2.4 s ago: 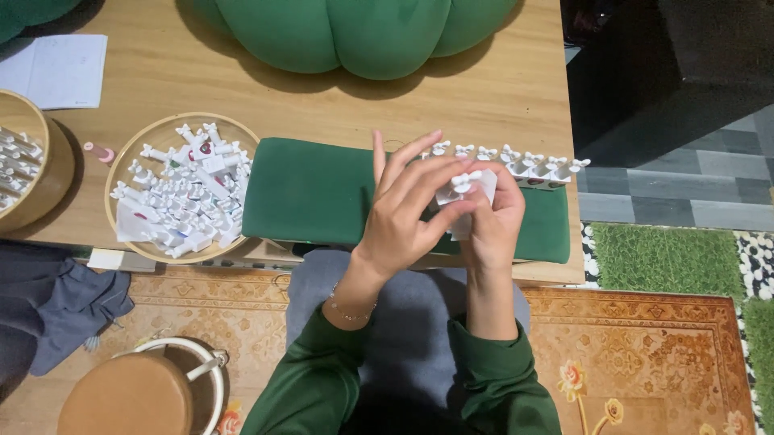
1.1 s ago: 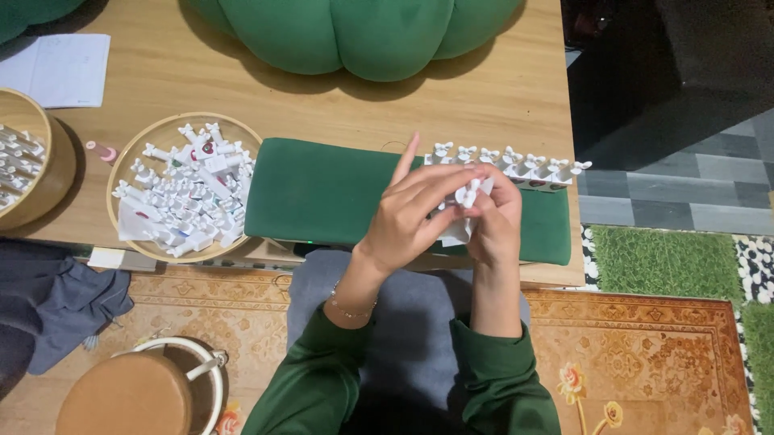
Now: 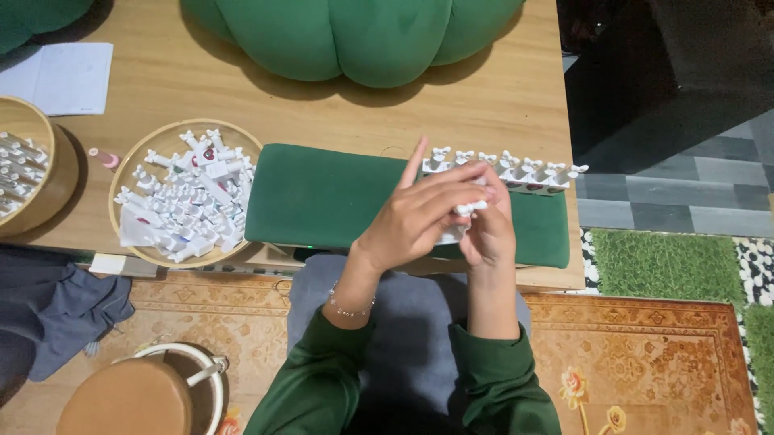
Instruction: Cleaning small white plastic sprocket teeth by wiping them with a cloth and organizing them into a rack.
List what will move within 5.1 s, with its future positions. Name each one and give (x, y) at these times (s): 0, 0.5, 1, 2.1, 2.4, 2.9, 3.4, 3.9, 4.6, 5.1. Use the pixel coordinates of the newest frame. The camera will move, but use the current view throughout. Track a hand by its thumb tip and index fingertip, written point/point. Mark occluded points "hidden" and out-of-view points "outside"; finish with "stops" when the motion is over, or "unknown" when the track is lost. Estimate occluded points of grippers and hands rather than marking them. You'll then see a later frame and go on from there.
white nail polish bottle with bow cap: (468, 210) (480, 232) (496, 192) (452, 190) (468, 197) (468, 200) (455, 207) (452, 226) (412, 199) (408, 192)
white wiping cloth: (455, 230) (463, 249) (498, 207) (478, 203) (478, 214) (478, 217) (486, 206) (479, 225) (489, 227) (478, 184)
left hand: (472, 221)/(489, 195) (472, 240)/(502, 220) (484, 214)/(489, 194) (443, 200)/(449, 170) (468, 209)/(471, 178) (466, 213)/(467, 184) (454, 221)/(440, 193) (470, 237)/(458, 220) (404, 151)/(419, 173) (401, 147)/(417, 170)
right hand: (470, 194)/(465, 176) (486, 182)/(471, 165) (516, 179)/(502, 152) (482, 199)/(509, 160) (514, 182)/(505, 163) (507, 176)/(498, 159) (505, 175)/(490, 158) (526, 185)/(508, 153) (555, 204)/(515, 171) (465, 192)/(496, 185)

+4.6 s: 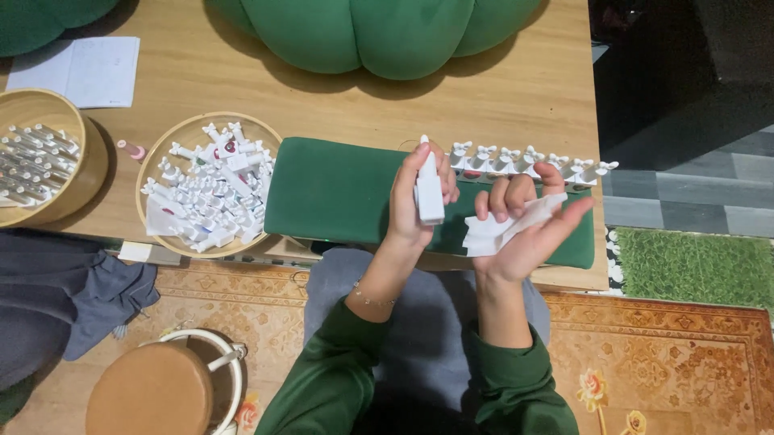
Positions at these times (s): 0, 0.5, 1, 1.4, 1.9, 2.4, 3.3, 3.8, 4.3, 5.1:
white nail polish bottle with bow cap: (429, 193) (425, 186) (421, 179) (424, 171) (418, 168) (422, 170) (424, 175) (436, 182) (433, 190) (425, 186)
white wiping cloth: (509, 225) (499, 179) (477, 174) (483, 165) (438, 174) (437, 185) (444, 192) (466, 187) (479, 180) (449, 204)
left hand: (422, 144)/(437, 167) (419, 140)/(435, 164) (407, 138)/(413, 152) (405, 136)/(413, 158) (399, 137)/(409, 159) (408, 139)/(414, 152) (419, 141)/(426, 155) (420, 141)/(434, 157) (417, 147)/(431, 153) (413, 149)/(415, 153)
right hand: (581, 202)/(539, 166) (485, 187)/(517, 180) (480, 181)/(486, 175) (503, 168)/(503, 153) (488, 187)/(447, 184) (432, 196)/(444, 170) (437, 202)/(447, 177) (466, 188)/(467, 180) (492, 190)/(485, 175) (435, 214)/(455, 187)

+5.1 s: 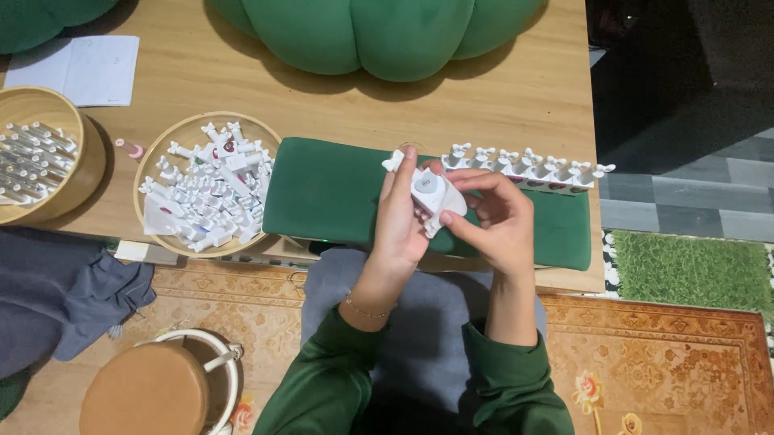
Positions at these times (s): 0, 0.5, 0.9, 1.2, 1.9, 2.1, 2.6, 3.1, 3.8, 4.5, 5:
white nail polish bottle with bow cap: (424, 187) (428, 189) (428, 191) (425, 190) (417, 196) (415, 196) (418, 194) (417, 198) (404, 209) (410, 221) (407, 222)
white wiping cloth: (449, 204) (451, 209) (449, 213) (448, 213) (440, 218) (437, 217) (441, 217) (439, 221) (448, 232) outside outside
left hand: (413, 150)/(415, 154) (420, 148)/(423, 152) (422, 151)/(428, 156) (418, 150)/(425, 156) (408, 151)/(417, 159) (404, 152)/(414, 160) (410, 152)/(419, 159) (408, 153)/(418, 161) (389, 158)/(407, 169) (403, 170)/(415, 183) (404, 172)/(413, 185)
right hand: (434, 214)/(454, 187) (437, 218)/(456, 195) (439, 219)/(454, 198) (444, 213)/(452, 201) (435, 219)/(445, 210) (431, 220)/(441, 208) (439, 221)/(446, 207) (429, 230)/(447, 210) (445, 240)/(447, 232) outside unknown

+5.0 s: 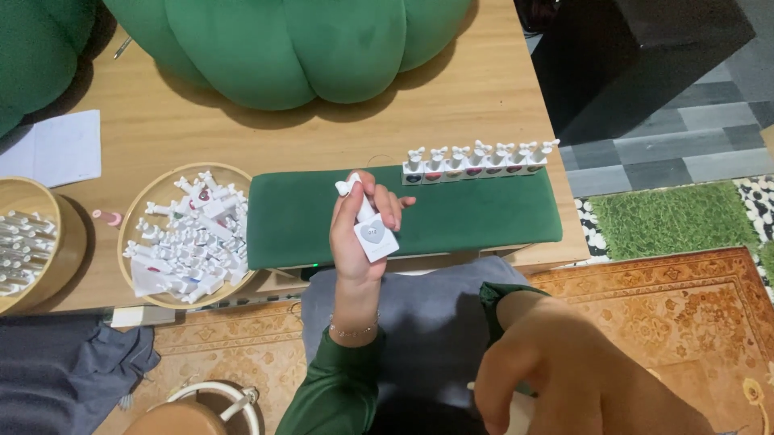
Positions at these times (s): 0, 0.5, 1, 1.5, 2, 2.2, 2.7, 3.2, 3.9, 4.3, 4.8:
white nail polish bottle with bow cap: (373, 230) (369, 230) (383, 224) (377, 222) (378, 230) (384, 233) (396, 222) (402, 229) (396, 217) (405, 216) (399, 219)
white wiping cloth: (535, 400) (517, 383) (442, 202) (421, 212) (414, 227) (416, 241) (407, 237) (410, 252) (398, 240) (409, 239) (405, 249)
left hand: (359, 185)/(370, 195) (357, 186)/(369, 195) (363, 179)/(378, 183) (353, 181)/(369, 185) (365, 194)/(387, 178) (383, 208)/(408, 183) (389, 211)/(408, 182) (390, 229)/(417, 215) (398, 213)/(391, 188) (409, 215)/(402, 191) (403, 217)/(396, 195)

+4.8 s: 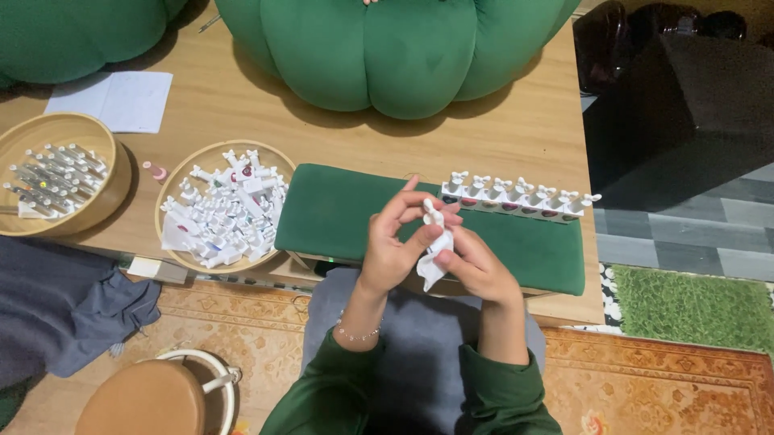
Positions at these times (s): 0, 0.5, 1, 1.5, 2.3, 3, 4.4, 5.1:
white nail polish bottle with bow cap: (437, 230) (420, 213) (421, 218) (423, 223) (471, 203) (493, 235) (484, 217) (476, 234)
white wiping cloth: (433, 261) (426, 246) (428, 239) (446, 226) (491, 207) (528, 220) (521, 210) (506, 231)
left hand: (446, 226)/(442, 205) (412, 194)/(408, 176) (431, 214)/(412, 197) (427, 231)/(405, 214) (451, 211)/(442, 185) (486, 237)/(485, 217) (475, 230)/(477, 205) (465, 250)/(471, 221)
right hand: (440, 251)/(424, 244) (429, 236)/(413, 222) (432, 232)/(415, 233) (449, 222)/(434, 214) (491, 210)/(483, 183) (541, 220)/(505, 214) (544, 204)/(523, 208) (501, 225)/(512, 216)

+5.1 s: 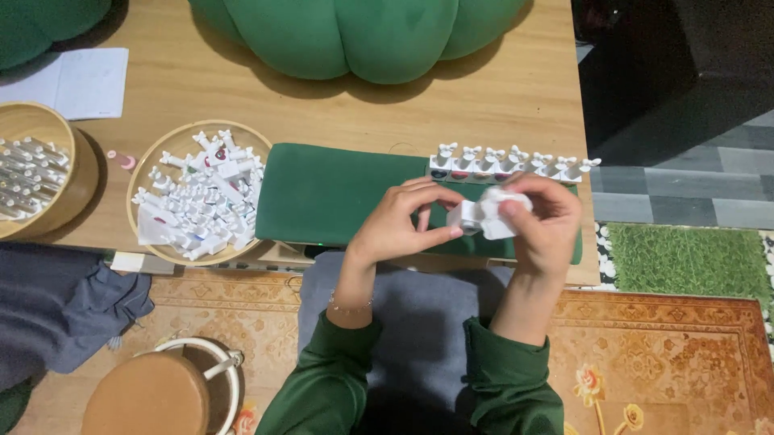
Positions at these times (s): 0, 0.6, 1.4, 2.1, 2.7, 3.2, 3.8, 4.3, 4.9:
white nail polish bottle with bow cap: (469, 216) (396, 152) (415, 161) stops
white wiping cloth: (502, 211) (582, 190) (585, 202) (577, 200) (588, 199) (585, 203) (594, 177) (582, 176) (594, 188)
left hand: (459, 234)/(463, 202) (392, 172)/(391, 154) (406, 175)/(407, 153) (415, 183)/(405, 147) (428, 186)/(413, 143) (432, 178)/(420, 162) (433, 188)/(427, 151) (430, 179)/(421, 154) (431, 188)/(418, 147)
right hand: (496, 205)/(507, 194) (603, 186)/(631, 179) (605, 188)/(615, 183) (592, 180)/(595, 176) (634, 183)/(592, 163) (614, 175)/(583, 184) (574, 198)/(606, 156) (605, 168)/(600, 143) (590, 195)/(616, 153)

